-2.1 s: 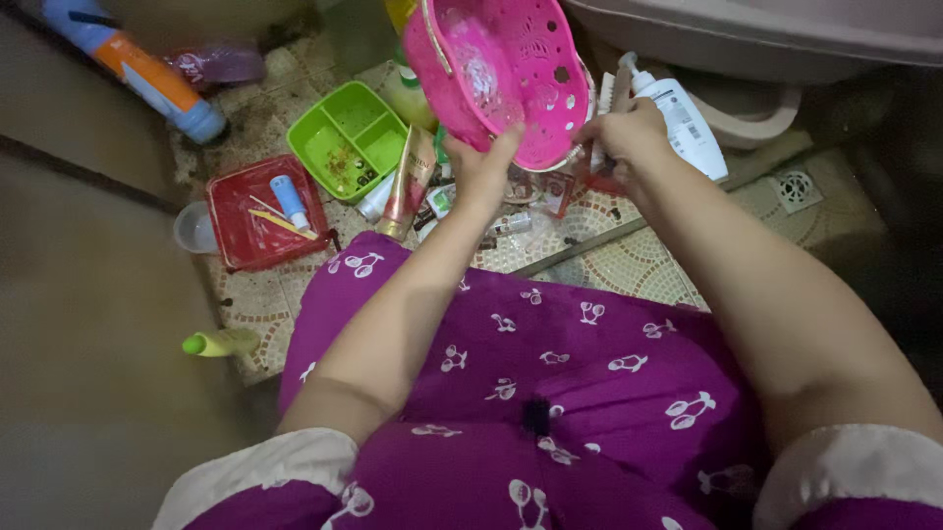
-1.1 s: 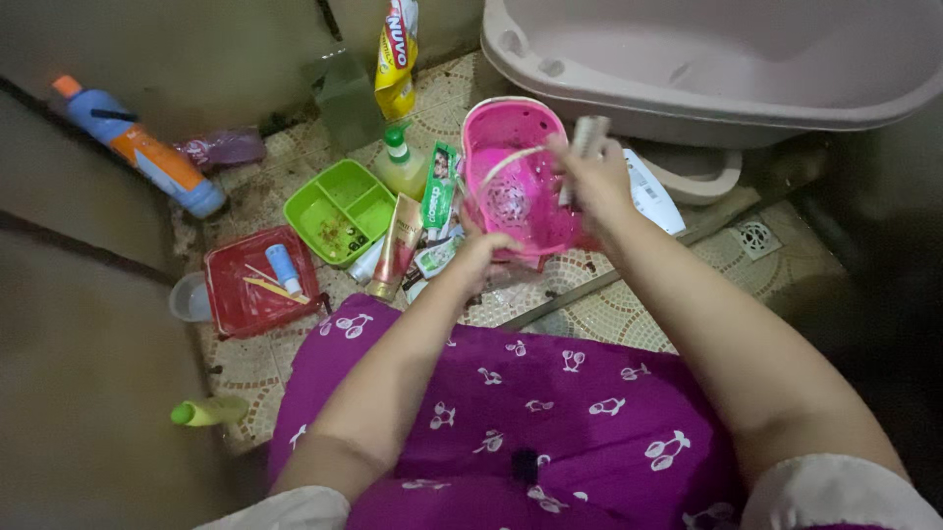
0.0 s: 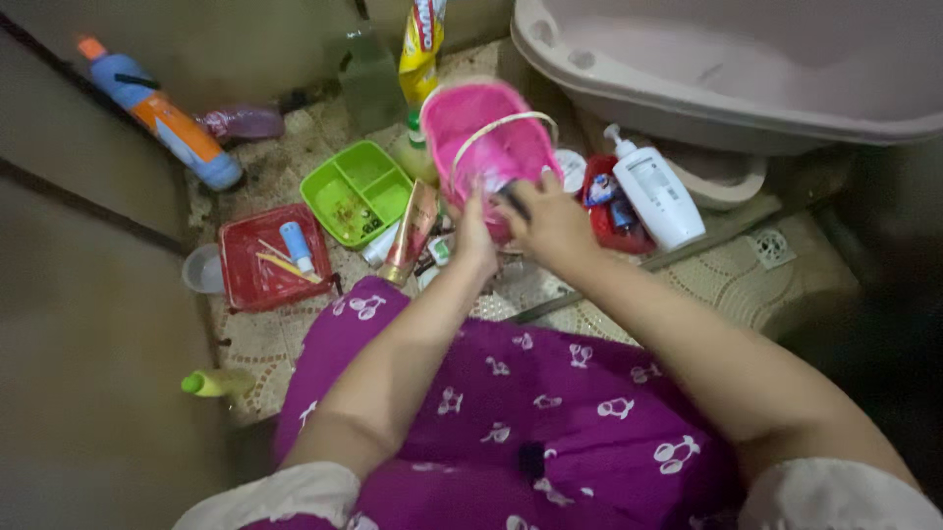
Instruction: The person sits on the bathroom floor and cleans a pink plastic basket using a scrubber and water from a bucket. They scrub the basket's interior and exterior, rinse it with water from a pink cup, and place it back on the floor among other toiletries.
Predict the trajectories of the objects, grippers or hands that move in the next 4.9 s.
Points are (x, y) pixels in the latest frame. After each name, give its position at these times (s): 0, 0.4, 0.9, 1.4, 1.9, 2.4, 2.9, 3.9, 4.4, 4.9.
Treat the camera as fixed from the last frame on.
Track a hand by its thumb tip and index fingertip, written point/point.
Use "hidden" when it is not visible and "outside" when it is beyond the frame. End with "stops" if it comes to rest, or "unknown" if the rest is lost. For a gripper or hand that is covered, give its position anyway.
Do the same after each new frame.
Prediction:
pink plastic basket: (489, 155) (505, 155) (548, 162) (523, 153) (501, 171) (496, 173) (509, 176) (522, 199) (538, 165) (539, 153)
scrub brush: (513, 202) (558, 162) (513, 239) (529, 195) (535, 168) (543, 170) (545, 165) (566, 166) (612, 202) (651, 104)
left hand: (476, 183)/(451, 186) (473, 178)/(475, 176) (493, 178)/(466, 153) (499, 202)/(457, 132) (513, 214)/(477, 138) (507, 210)/(489, 149) (518, 222)/(505, 155) (519, 235)/(495, 167) (467, 189)/(456, 157) (463, 175)/(480, 163)
right hand: (502, 212)/(513, 190) (549, 179)/(565, 163) (509, 187)/(503, 194) (521, 204)/(527, 187) (528, 187)/(546, 156) (533, 182)/(547, 152) (529, 183)/(543, 152) (557, 171)/(568, 150) (610, 148)/(602, 153) (637, 114)/(666, 90)

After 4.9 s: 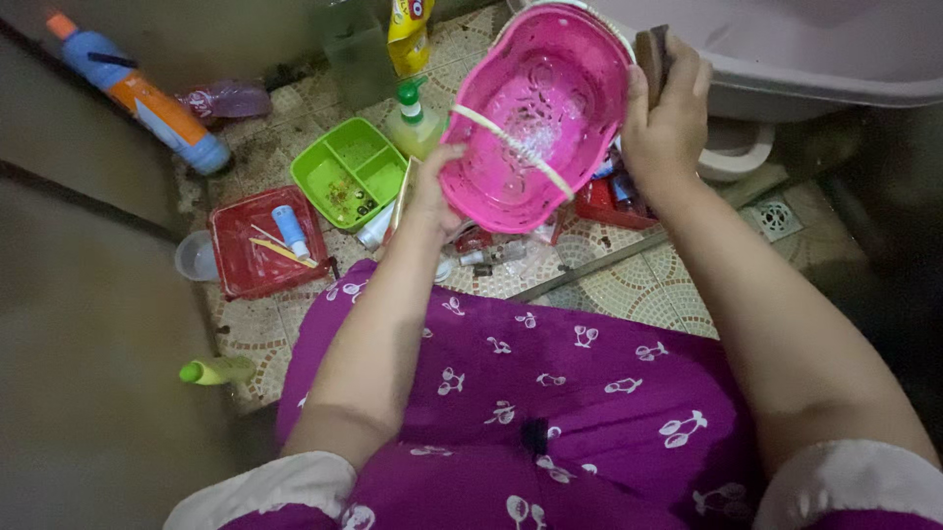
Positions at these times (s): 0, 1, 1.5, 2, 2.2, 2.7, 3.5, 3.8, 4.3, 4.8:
pink plastic basket: (536, 121) (530, 128) (540, 122) (557, 124) (567, 119) (563, 122) (563, 125) (557, 127) (556, 115) (592, 129)
scrub brush: (654, 62) (638, 71) (571, 108) (505, 159) (517, 127) (510, 153) (511, 182) (559, 112) (517, 190) (548, 111)
left hand: (458, 147)/(475, 134) (468, 184)/(480, 147) (490, 183)/(489, 151) (495, 211)/(489, 149) (493, 200)/(486, 130) (477, 194)/(478, 129) (481, 190)/(482, 135) (496, 190)/(487, 136) (491, 186)/(463, 127) (523, 211)/(526, 167)
right hand: (640, 74)/(670, 47) (609, 88)/(648, 48) (573, 128)/(591, 88) (510, 175)/(513, 140) (512, 161)/(513, 126) (520, 174)/(502, 155) (508, 208)/(505, 192) (567, 134)/(561, 114) (525, 197)/(531, 191) (539, 114)/(555, 94)

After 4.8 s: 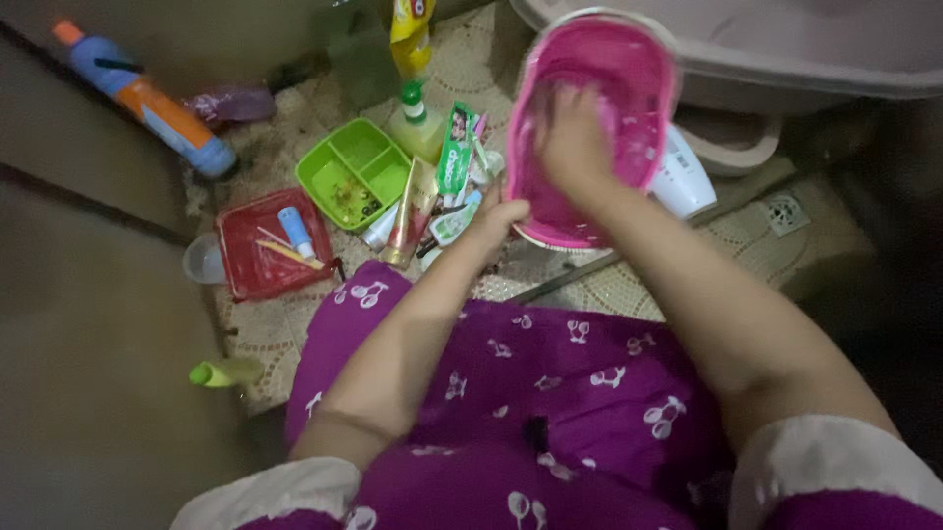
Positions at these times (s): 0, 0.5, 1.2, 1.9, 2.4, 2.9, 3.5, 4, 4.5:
pink plastic basket: (589, 130) (574, 122) (572, 152) (556, 121) (538, 124) (569, 147) (549, 210) stops
scrub brush: (545, 112) (518, 145) (515, 186) (519, 178) (525, 139) (538, 184) (554, 239) stops
left hand: (523, 212)/(526, 167) (507, 203)/(497, 143) (502, 206)/(498, 144) (493, 187)/(460, 131) (474, 184)/(455, 135) (531, 179)/(501, 156) outside outside outside
right hand: (537, 116)/(552, 95) (510, 162)/(515, 136) (513, 207)/(503, 183) (506, 189)/(519, 190) (525, 165)/(514, 140) (540, 179)/(544, 146) outside outside outside

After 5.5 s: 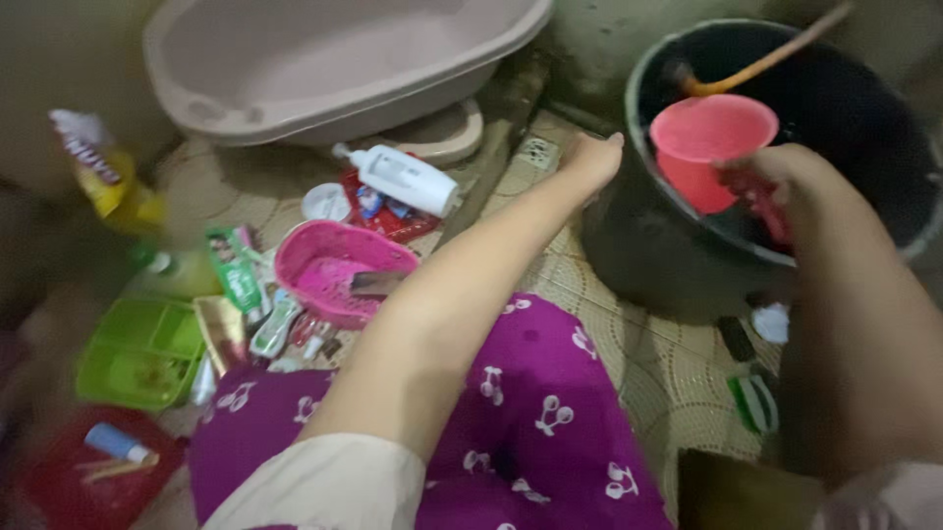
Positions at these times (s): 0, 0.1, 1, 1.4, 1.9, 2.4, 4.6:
pink plastic basket: (342, 274) (342, 274) (342, 274) (342, 274) (325, 279) (299, 258) (313, 250)
pink water dipper cup: (713, 147) (713, 124) (274, 162) (248, 191) (264, 193) (273, 185) hidden
left hand: (621, 136)/(595, 150) (608, 131)/(586, 147) (344, 198)/(360, 208) (354, 248)/(364, 255) (351, 276)/(332, 263) (397, 287)/(379, 267) (393, 266)/(376, 259)
right hand: (717, 163)/(720, 177) (717, 139)/(719, 159) (325, 187)/(334, 197) (296, 225)/(298, 212) (317, 238)/(345, 221) (339, 222)/(356, 196) (571, 93)/(589, 77)

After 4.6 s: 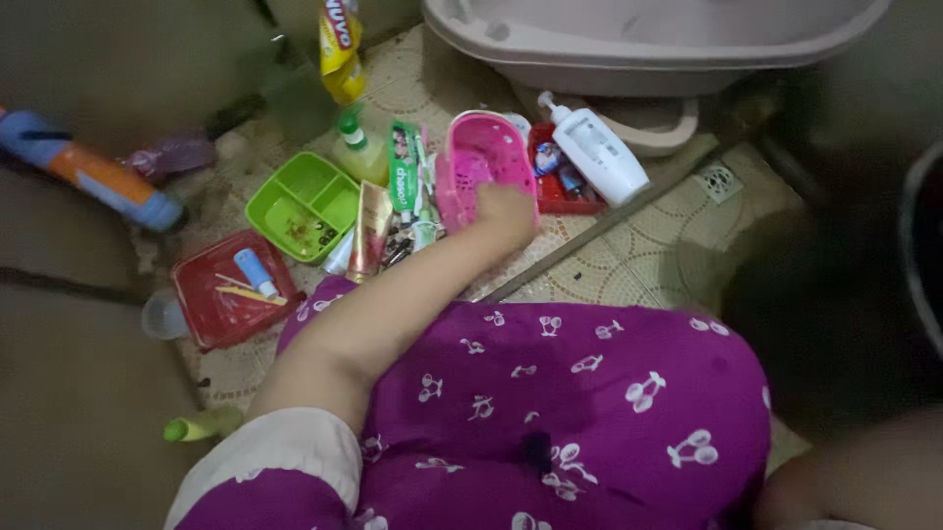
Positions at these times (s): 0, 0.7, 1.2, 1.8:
pink plastic basket: (488, 177) (536, 140) hidden hidden
left hand: (532, 225)/(518, 210) outside outside (920, 308)/outside
right hand: (858, 141)/(893, 132) outside outside (937, 316)/outside

